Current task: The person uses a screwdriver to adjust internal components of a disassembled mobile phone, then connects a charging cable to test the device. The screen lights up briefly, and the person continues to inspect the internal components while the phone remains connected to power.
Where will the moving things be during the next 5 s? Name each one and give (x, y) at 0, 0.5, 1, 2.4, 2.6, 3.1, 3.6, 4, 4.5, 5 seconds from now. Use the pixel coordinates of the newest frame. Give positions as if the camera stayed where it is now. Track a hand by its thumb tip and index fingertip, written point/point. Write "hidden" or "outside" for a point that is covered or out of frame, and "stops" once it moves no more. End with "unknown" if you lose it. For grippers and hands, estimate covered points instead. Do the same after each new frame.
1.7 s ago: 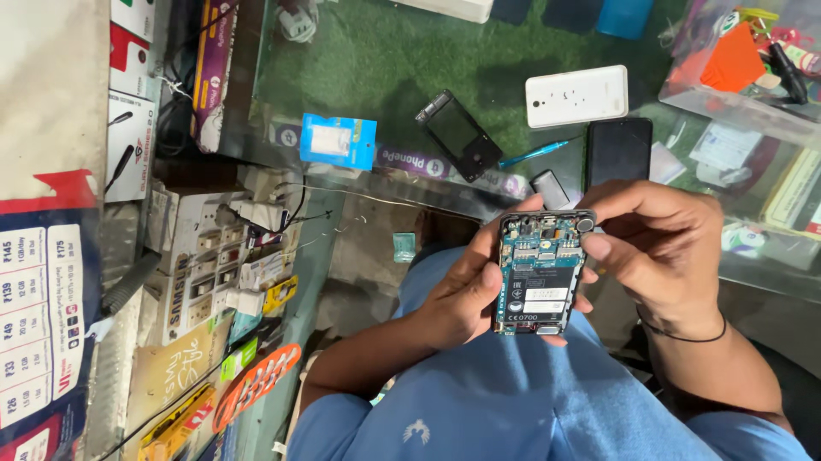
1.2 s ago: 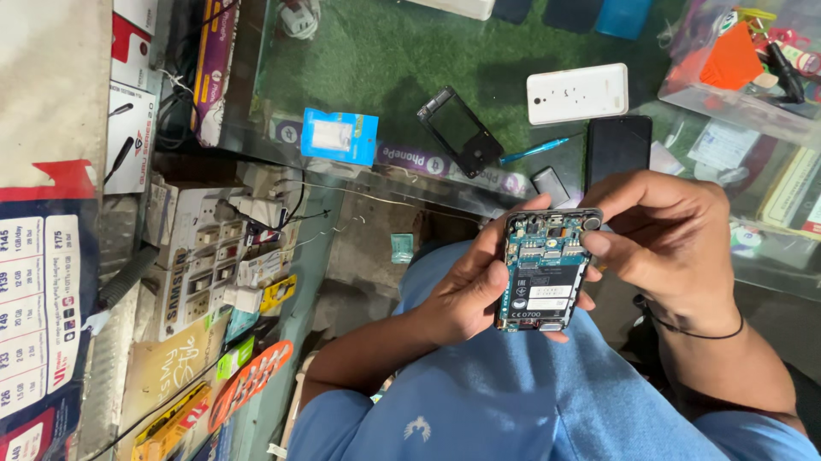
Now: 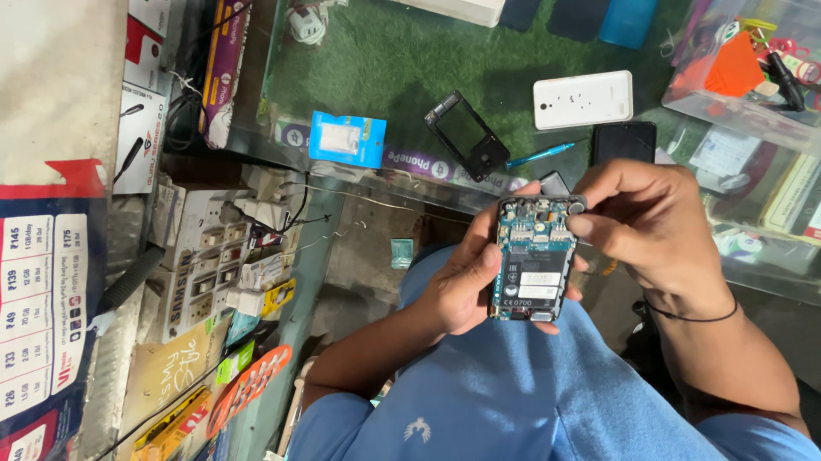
disassembled phone with exposed circuit board: (535, 259) (557, 195) (529, 261) (479, 256) (478, 256) (472, 254) (468, 248) (459, 232) (452, 228) (443, 229)
left hand: (486, 245)/(531, 185) (509, 182)/(541, 126) (487, 250)/(518, 183) (434, 246)/(471, 187) (433, 252)/(472, 186) (430, 249)/(466, 185) (428, 242)/(462, 179) (420, 226)/(451, 166) (415, 221)/(447, 162) (403, 221)/(438, 162)
right hand: (577, 222)/(584, 214) (606, 145)/(598, 133) unknown

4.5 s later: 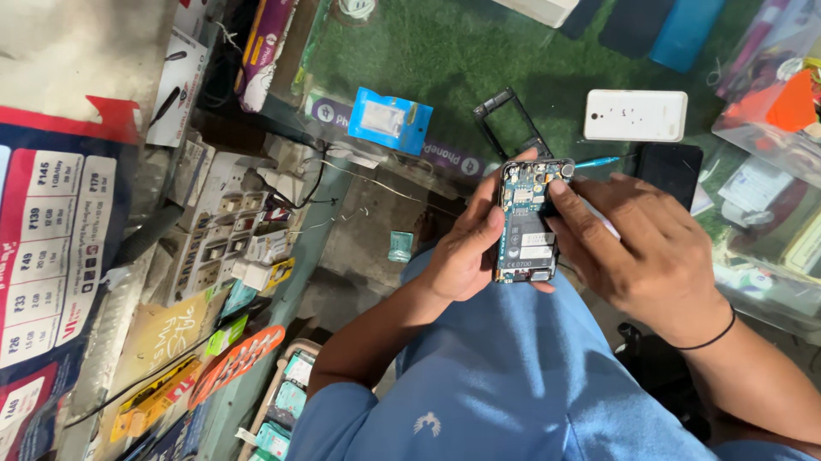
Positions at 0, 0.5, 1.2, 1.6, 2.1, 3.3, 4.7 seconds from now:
disassembled phone with exposed circuit board: (531, 222) (519, 221) (514, 224) (492, 213) (503, 223) (521, 238) (521, 235)
blue screwdriver: (594, 163) (594, 163) (594, 163) (594, 163) (614, 176) (563, 300) (562, 299)
left hand: (493, 209)/(527, 153) (478, 207)/(516, 152) (468, 210)/(507, 157) (447, 203)/(478, 145) (453, 215)/(492, 159) (475, 238)/(511, 176) (472, 232)/(511, 170)
right hand: (558, 220)/(555, 183) (550, 214)/(552, 193) (557, 212)/(577, 206) (593, 180)/(586, 165) (610, 178)/(619, 171) (527, 289)/(543, 285) (524, 287)/(537, 281)

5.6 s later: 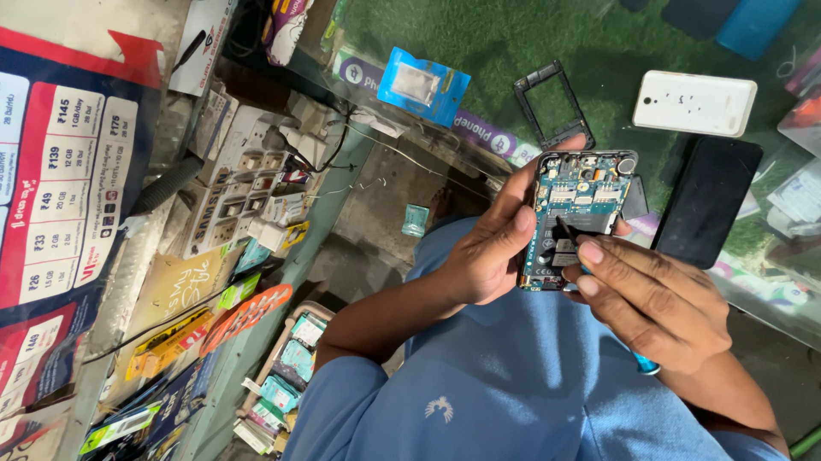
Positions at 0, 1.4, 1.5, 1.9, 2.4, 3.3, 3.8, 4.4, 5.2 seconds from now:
disassembled phone with exposed circuit board: (576, 222) (574, 260) stops
blue screwdriver: (602, 293) (623, 330) (623, 330) (626, 330) stops
left hand: (526, 214)/(569, 151) (517, 221)/(577, 159) (518, 221)/(575, 159) (519, 222)/(576, 160) (521, 223)/(576, 161) (528, 222)/(579, 160) (527, 225)/(580, 162) (528, 226)/(574, 169) (535, 228)/(576, 170)
right hand: (572, 282)/(590, 274) (600, 320)/(612, 296) (601, 318)/(611, 295) (602, 318)/(613, 295) (606, 315)/(617, 296) (599, 322)/(614, 293) (596, 323)/(612, 297) (596, 319)/(614, 296) (599, 315)/(616, 297)

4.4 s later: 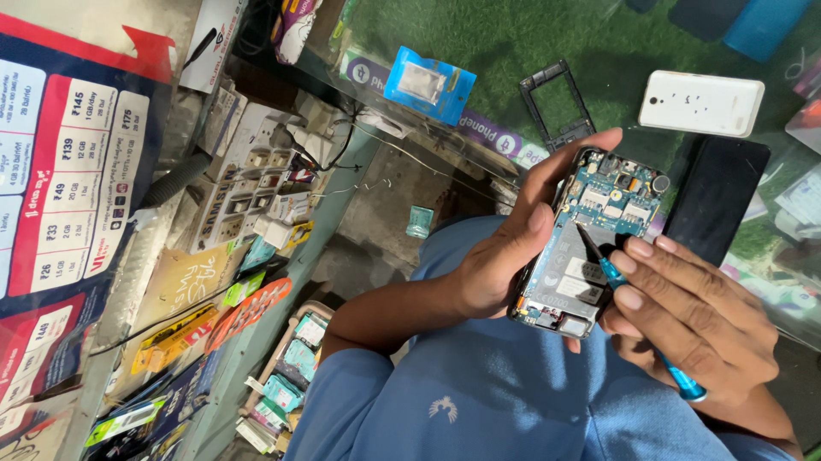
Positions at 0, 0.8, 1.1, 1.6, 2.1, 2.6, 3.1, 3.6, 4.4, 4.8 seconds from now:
disassembled phone with exposed circuit board: (588, 243) (589, 243) (593, 241) (593, 243) (594, 243) (602, 245) (607, 251) (622, 256) stops
blue screwdriver: (636, 309) (637, 309) (639, 309) (640, 310) (641, 308) (650, 313) (653, 322) (649, 337) (661, 341) (661, 341)
left hand: (538, 208)/(585, 151) (545, 210)/(587, 153) (545, 208)/(589, 150) (546, 211)/(590, 153) (547, 213)/(589, 155) (550, 211)/(595, 153) (550, 210)/(610, 150) (555, 220)/(635, 162) (561, 224)/(648, 159) (563, 224)/(647, 162)
right hand: (605, 306)/(624, 281) (609, 302)/(626, 282) (606, 309)/(625, 282) (606, 308)/(630, 282) (608, 304)/(631, 280) (615, 310)/(638, 286) (620, 316)/(639, 295) (624, 329)/(640, 313) (636, 335)/(652, 318) (640, 333)/(656, 316)

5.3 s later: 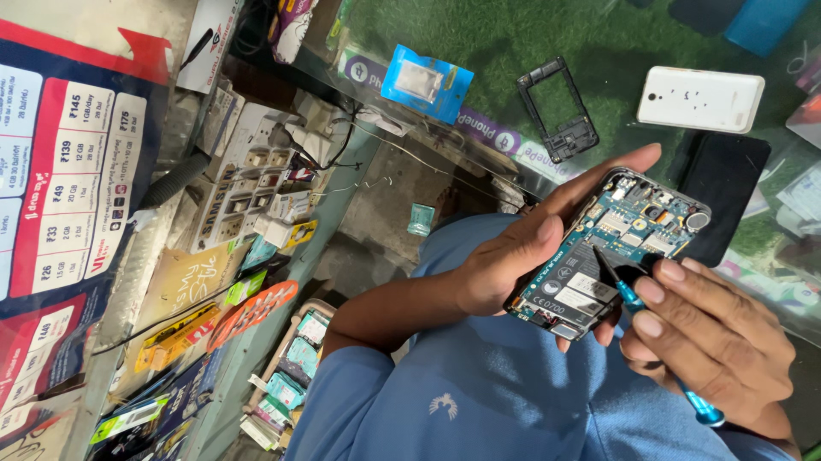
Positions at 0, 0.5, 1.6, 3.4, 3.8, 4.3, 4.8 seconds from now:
disassembled phone with exposed circuit board: (607, 254) (601, 252) (603, 252) (540, 215) (527, 203) (521, 201) (552, 203)
blue screwdriver: (652, 333) (648, 333) (650, 327) outside (673, 177) (653, 146) (694, 167)
left hand: (547, 222)/(632, 162) (543, 219)/(621, 163) (545, 219)/(623, 159) (475, 186)/(534, 111) (461, 178)/(507, 101) (459, 180)/(505, 102) (492, 177)/(534, 101)
right hand: (632, 320)/(648, 306) (621, 320)/(641, 307) (620, 315)/(642, 301) outside (666, 180)/(666, 166) (635, 186)/(666, 164) (645, 199)/(674, 170)

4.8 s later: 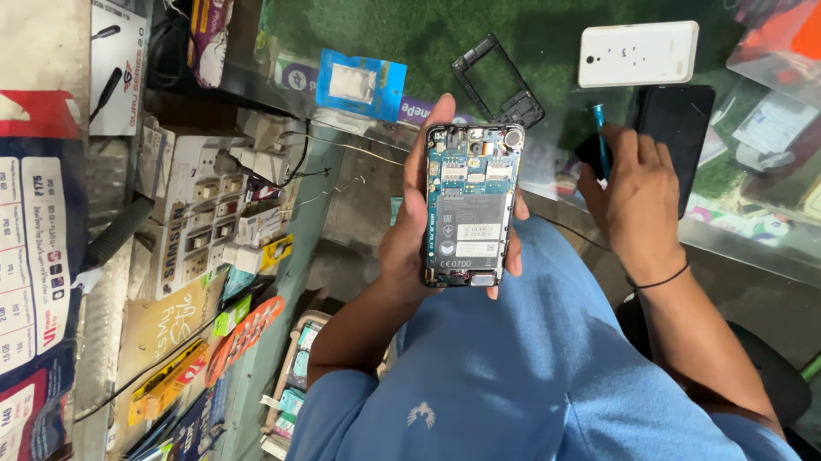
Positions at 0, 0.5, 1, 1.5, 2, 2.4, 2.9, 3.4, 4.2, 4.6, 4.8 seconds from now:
disassembled phone with exposed circuit board: (471, 205) (458, 206) (467, 204) (505, 209) (497, 223) (501, 226) (505, 230) (512, 243) (528, 254) (531, 261) (542, 267)
blue screwdriver: (603, 143) (569, 111) stops
small black phone battery: (588, 159) (634, 147) (690, 133) (596, 263) (504, 257) (498, 263) (496, 265) (499, 282) (507, 299) (515, 305) (517, 317)
left hand: (401, 194)/(439, 106) (388, 199)/(427, 106) (397, 195)/(439, 102) (430, 210)/(482, 113) (441, 246)/(467, 146) (452, 257)/(470, 158) (456, 262)/(477, 165) (466, 287)/(503, 194) (482, 282)/(521, 196) (483, 286)/(525, 199) (481, 292)/(531, 203)
right hand: (586, 170)/(605, 138) (581, 146)/(599, 110) (674, 138)/(701, 121) (598, 277)/(609, 239) (533, 286)/(527, 278) (527, 295)/(509, 288) (540, 291)/(504, 291) (508, 303)/(513, 305) (516, 309)/(615, 228) (520, 316)/(611, 245) (522, 324)/(565, 267)

